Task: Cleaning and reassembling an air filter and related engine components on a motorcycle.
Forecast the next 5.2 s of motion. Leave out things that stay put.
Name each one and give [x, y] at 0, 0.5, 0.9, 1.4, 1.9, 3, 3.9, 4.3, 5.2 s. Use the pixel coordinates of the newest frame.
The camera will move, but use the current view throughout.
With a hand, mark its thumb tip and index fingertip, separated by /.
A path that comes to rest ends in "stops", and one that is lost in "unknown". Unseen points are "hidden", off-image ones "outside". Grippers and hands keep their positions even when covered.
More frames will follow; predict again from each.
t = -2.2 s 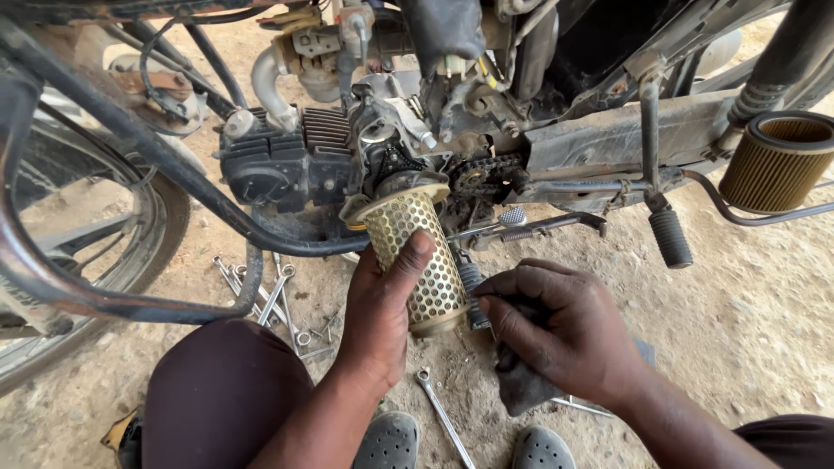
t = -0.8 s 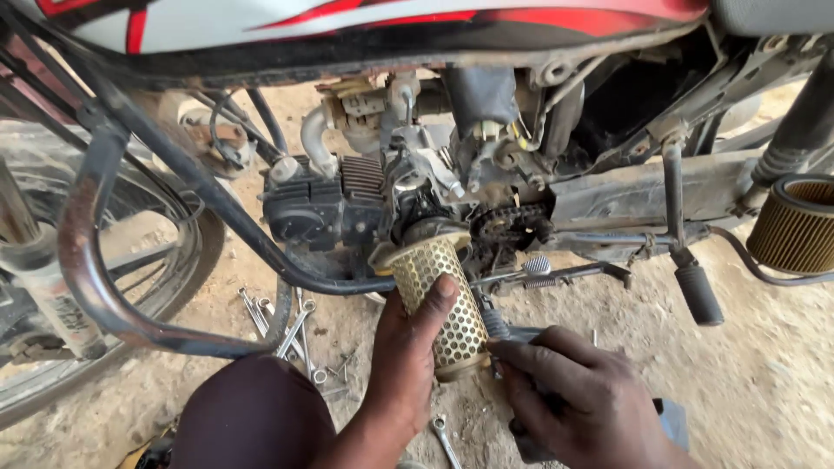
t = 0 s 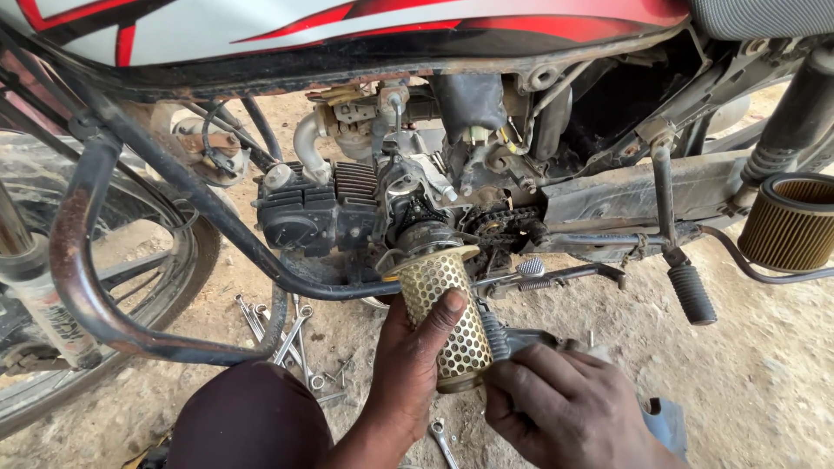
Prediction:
dirty grey rag: [534, 426] [540, 422] [537, 423] [537, 428] [525, 427] [530, 428] [527, 427] [529, 420] [588, 438]
left hand: [448, 296]/[450, 282] [446, 295]/[451, 284] [453, 297]/[457, 285] [451, 297]/[457, 283] [459, 302]/[463, 292] [467, 308]/[462, 286] [466, 310]/[464, 291] [474, 312]/[463, 289] [434, 291]/[441, 272]
right hand: [501, 381]/[498, 367] [507, 390]/[503, 358] [506, 376]/[507, 356] [507, 377]/[512, 369] [503, 386]/[509, 369] [510, 390]/[512, 371] [506, 393]/[512, 371] [510, 395]/[511, 374] [534, 373]/[530, 379]

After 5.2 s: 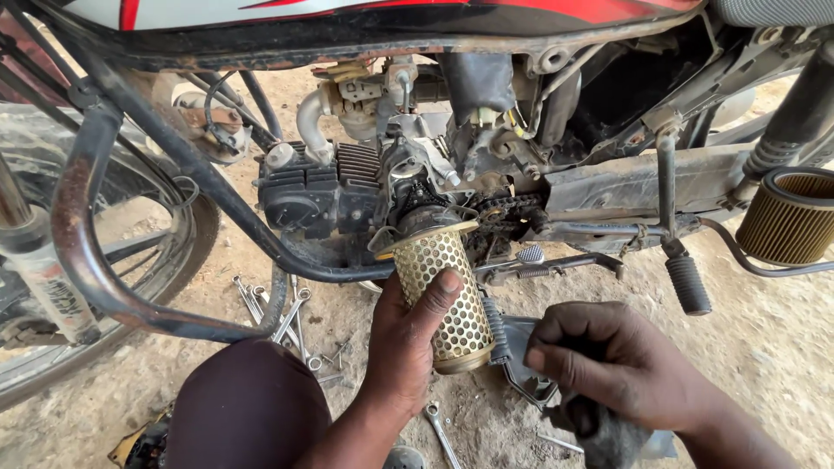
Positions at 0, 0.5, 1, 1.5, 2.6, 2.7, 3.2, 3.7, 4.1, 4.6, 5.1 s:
perforated brass-coloured filter core with end cap: [443, 296] [442, 276] [425, 301] [411, 305] [432, 283] [422, 274] [416, 253] [472, 271] [547, 256] [537, 266] [424, 192]
pleated yellow-brown air filter element: [787, 216] [787, 216] [787, 216] [787, 216] [770, 240] [786, 217] [582, 269] [546, 306] [525, 294] [491, 306] [435, 253]
dirty grey rag: [599, 426] [519, 335] [547, 290] [450, 323] [450, 323] [450, 323] [450, 323] [450, 323] [450, 323] [450, 323] [509, 310]
left hand: [445, 276]/[450, 258] [435, 281]/[457, 297] [395, 270]/[451, 260] [380, 274]/[410, 279] [420, 303]/[410, 320] [412, 287]/[420, 272] [391, 270]/[421, 264] [489, 323]/[484, 287] [470, 333]/[437, 282] [459, 337]/[474, 280] [418, 308]/[454, 252]
right hand: [542, 361]/[537, 368] [505, 370]/[511, 322] [554, 310]/[552, 272] [741, 238]/[730, 225] [757, 229]/[805, 228] [765, 221]/[821, 212] [575, 325]/[636, 162] [519, 356]/[528, 219] [548, 317]/[604, 187] [564, 339]/[587, 203] [543, 310]/[530, 305]

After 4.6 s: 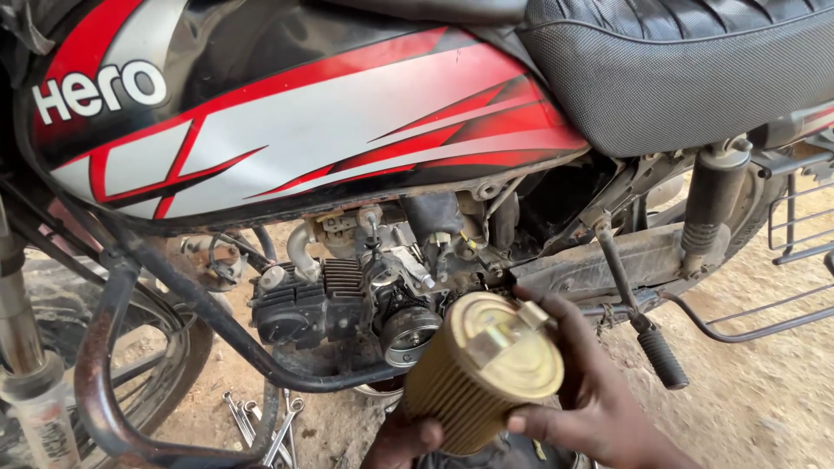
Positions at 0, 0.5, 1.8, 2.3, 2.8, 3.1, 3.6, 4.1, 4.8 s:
perforated brass-coloured filter core with end cap: [502, 348] [396, 293] [456, 376] [467, 405] [469, 417] [477, 421] [445, 381] [478, 429] [454, 441]
pleated yellow-brown air filter element: [465, 391] [408, 346] [455, 433] [456, 440] [444, 451] [451, 450] [431, 427] [445, 455] outside
dirty grey rag: [502, 456] [481, 393] [592, 320] [509, 392] [526, 385] [523, 398] [503, 451] [519, 387] [498, 451]
left hand: [440, 424]/[455, 362] [396, 402]/[430, 340] [465, 460]/[418, 329] outside/[437, 347] outside/[447, 346] outside/[463, 355] [409, 460]/[433, 335] outside/[445, 345] outside/[480, 383]
right hand: [523, 419]/[533, 290] [516, 388]/[507, 383] [628, 298]/[612, 302] [521, 406]/[487, 369] [540, 414]/[502, 376] [542, 429]/[491, 389] outside/[455, 451] [551, 403]/[507, 405] [534, 450]/[511, 464]

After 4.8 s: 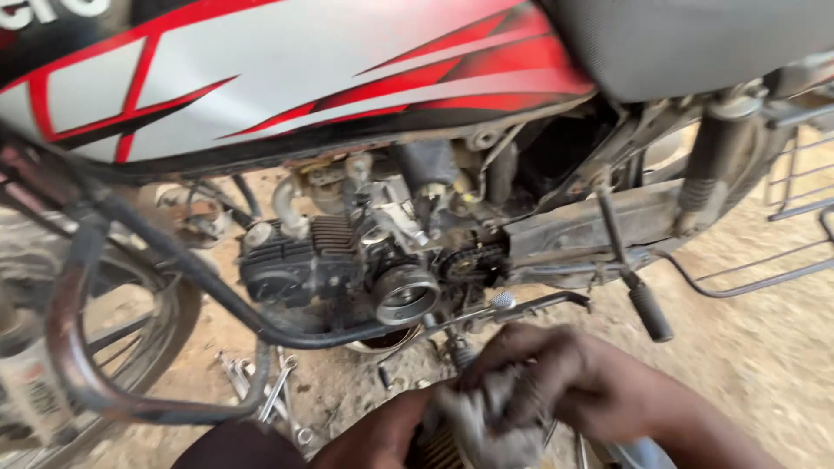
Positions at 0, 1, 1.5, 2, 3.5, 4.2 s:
perforated brass-coloured filter core with end cap: [450, 406] [457, 345] [479, 342] [478, 343] [587, 146] [586, 140]
pleated yellow-brown air filter element: [440, 448] [443, 396] [462, 396] [457, 386] [548, 150] [543, 149]
dirty grey rag: [495, 417] [648, 256] [677, 253] stops
left hand: [460, 465]/[477, 348] [413, 371]/[431, 321] [434, 395]/[447, 313] [466, 405]/[417, 298] [525, 143]/[533, 139] [533, 138]/[536, 135]
right hand: [532, 415]/[509, 430] [637, 293]/[628, 252] [573, 381]/[531, 290] [515, 396]/[504, 358] [569, 171]/[609, 156] [574, 160]/[603, 129]

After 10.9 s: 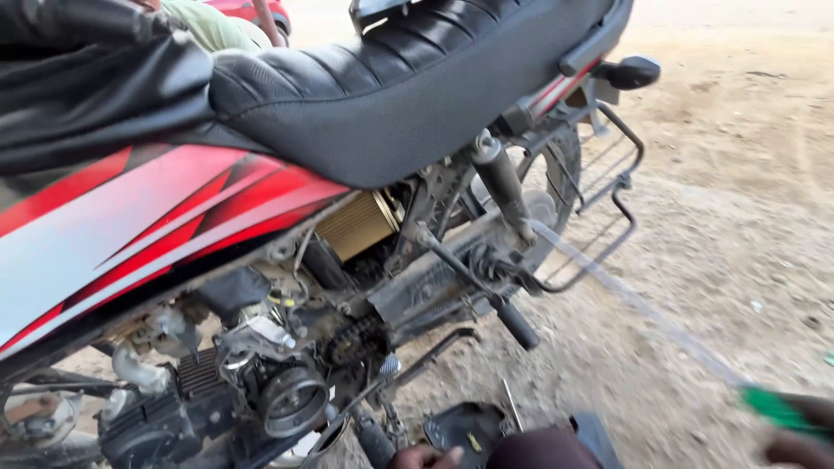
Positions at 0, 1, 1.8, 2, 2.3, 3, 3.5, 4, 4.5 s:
perforated brass-coloured filter core with end cap: [387, 211] [393, 230] [394, 229] [395, 228] [393, 227] [389, 234] stops
pleated yellow-brown air filter element: [356, 225] [354, 247] [354, 247] [354, 245] [352, 244] [350, 252] stops
long green-handled screwdriver: [678, 336] [482, 271] [474, 262] [438, 267] [432, 268] [501, 275] [497, 255] [503, 211] [499, 215]
left hand: [449, 445]/[439, 465] [384, 226]/[376, 223] [387, 223]/[377, 220] [391, 223]/[380, 221] [390, 223]/[375, 223] [386, 229]/[376, 221] [379, 230]/[370, 227] [380, 227]/[363, 225] [380, 227]/[358, 224]
right hand: [787, 440]/[782, 413] [495, 299]/[473, 282] [490, 294]/[483, 272] [441, 302]/[445, 265] [437, 310]/[440, 271] [538, 311]/[532, 288] [536, 293]/[529, 275] [551, 231]/[530, 218] [552, 245]/[535, 225]

